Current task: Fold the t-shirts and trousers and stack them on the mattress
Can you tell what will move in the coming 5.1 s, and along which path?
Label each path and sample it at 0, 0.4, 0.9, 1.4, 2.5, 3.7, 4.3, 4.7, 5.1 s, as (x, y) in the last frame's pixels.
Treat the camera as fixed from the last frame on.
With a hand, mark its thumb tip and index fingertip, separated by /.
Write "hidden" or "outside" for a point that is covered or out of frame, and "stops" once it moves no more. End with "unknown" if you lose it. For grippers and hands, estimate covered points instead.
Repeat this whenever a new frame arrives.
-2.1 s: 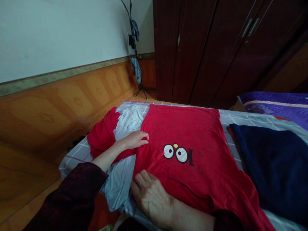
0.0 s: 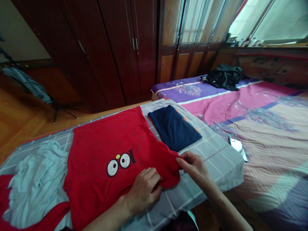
left hand: (160, 186)/(162, 186) (150, 165)/(146, 152) (139, 161)/(138, 149) (135, 162)/(139, 155) (150, 170)/(143, 175) (152, 162)/(153, 169) (157, 170)/(158, 179) (157, 175)/(160, 188) (152, 181)/(157, 171)
right hand: (176, 158)/(179, 163) (156, 153)/(149, 149) (154, 138)/(152, 141) unknown

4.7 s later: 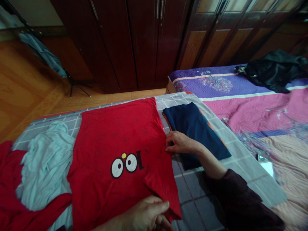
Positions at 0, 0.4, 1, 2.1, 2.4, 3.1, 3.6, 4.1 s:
left hand: (168, 201)/(169, 216) (160, 203)/(168, 192) (156, 198)/(161, 198) (103, 206)/(112, 193) (95, 230)/(108, 208) outside outside outside/(89, 220)
right hand: (166, 149)/(169, 151) (164, 148)/(167, 149) (162, 146)/(164, 146) (151, 177)/(143, 165) (153, 176)/(144, 163) (167, 208)/(155, 206) (174, 218)/(157, 211) (175, 204)/(162, 204)

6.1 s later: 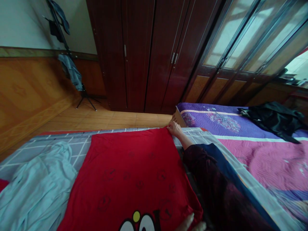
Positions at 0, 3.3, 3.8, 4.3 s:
right hand: (166, 128)/(168, 125) (129, 149)/(128, 138) (156, 134)/(160, 128) (155, 167)/(156, 152)

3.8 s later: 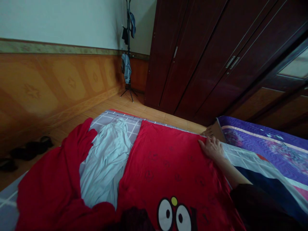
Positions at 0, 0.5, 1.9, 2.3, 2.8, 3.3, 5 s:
red t-shirt with cartoon eyes: (174, 192) (174, 192) (174, 192) (174, 192) (174, 192) (172, 196) (176, 168)
right hand: (197, 142)/(203, 137) (195, 173)/(197, 159) (197, 162)/(203, 149) (219, 199)/(217, 179) outside outside (216, 155)/(221, 159)

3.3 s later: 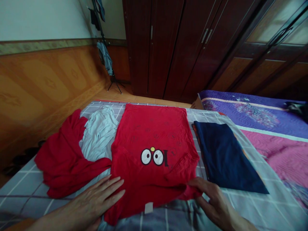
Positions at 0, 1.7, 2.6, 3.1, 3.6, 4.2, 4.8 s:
red t-shirt with cartoon eyes: (154, 148) (156, 131) (156, 130) (156, 132) (156, 129) stops
left hand: (93, 213)/(126, 194) (138, 109)/(137, 110) (135, 108)/(136, 109) (135, 110)/(135, 110) (150, 122)/(150, 115) (147, 119)/(147, 112) (147, 119)/(145, 112)
right hand: (194, 191)/(184, 189) (179, 113)/(183, 115) (178, 110)/(176, 112) (181, 113)/(180, 113) (159, 125)/(161, 117) (161, 122)/(165, 114) (166, 118)/(171, 111)

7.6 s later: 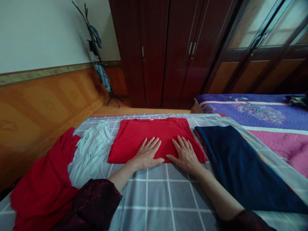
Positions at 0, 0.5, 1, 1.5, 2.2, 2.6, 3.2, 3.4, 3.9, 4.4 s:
left hand: (164, 160)/(162, 142) (160, 159)/(160, 142) (142, 155)/(142, 139) (147, 154)/(142, 140) (139, 137)/(137, 129) (139, 140)/(137, 130) (138, 140)/(133, 130) stops
right hand: (166, 155)/(171, 140) (165, 159)/(169, 142) (178, 158)/(178, 140) (169, 153)/(172, 140) (169, 153)/(173, 140) (166, 152)/(167, 142) (141, 129)/(141, 125) (128, 128)/(127, 125) (116, 128)/(119, 122) (118, 128)/(121, 122)

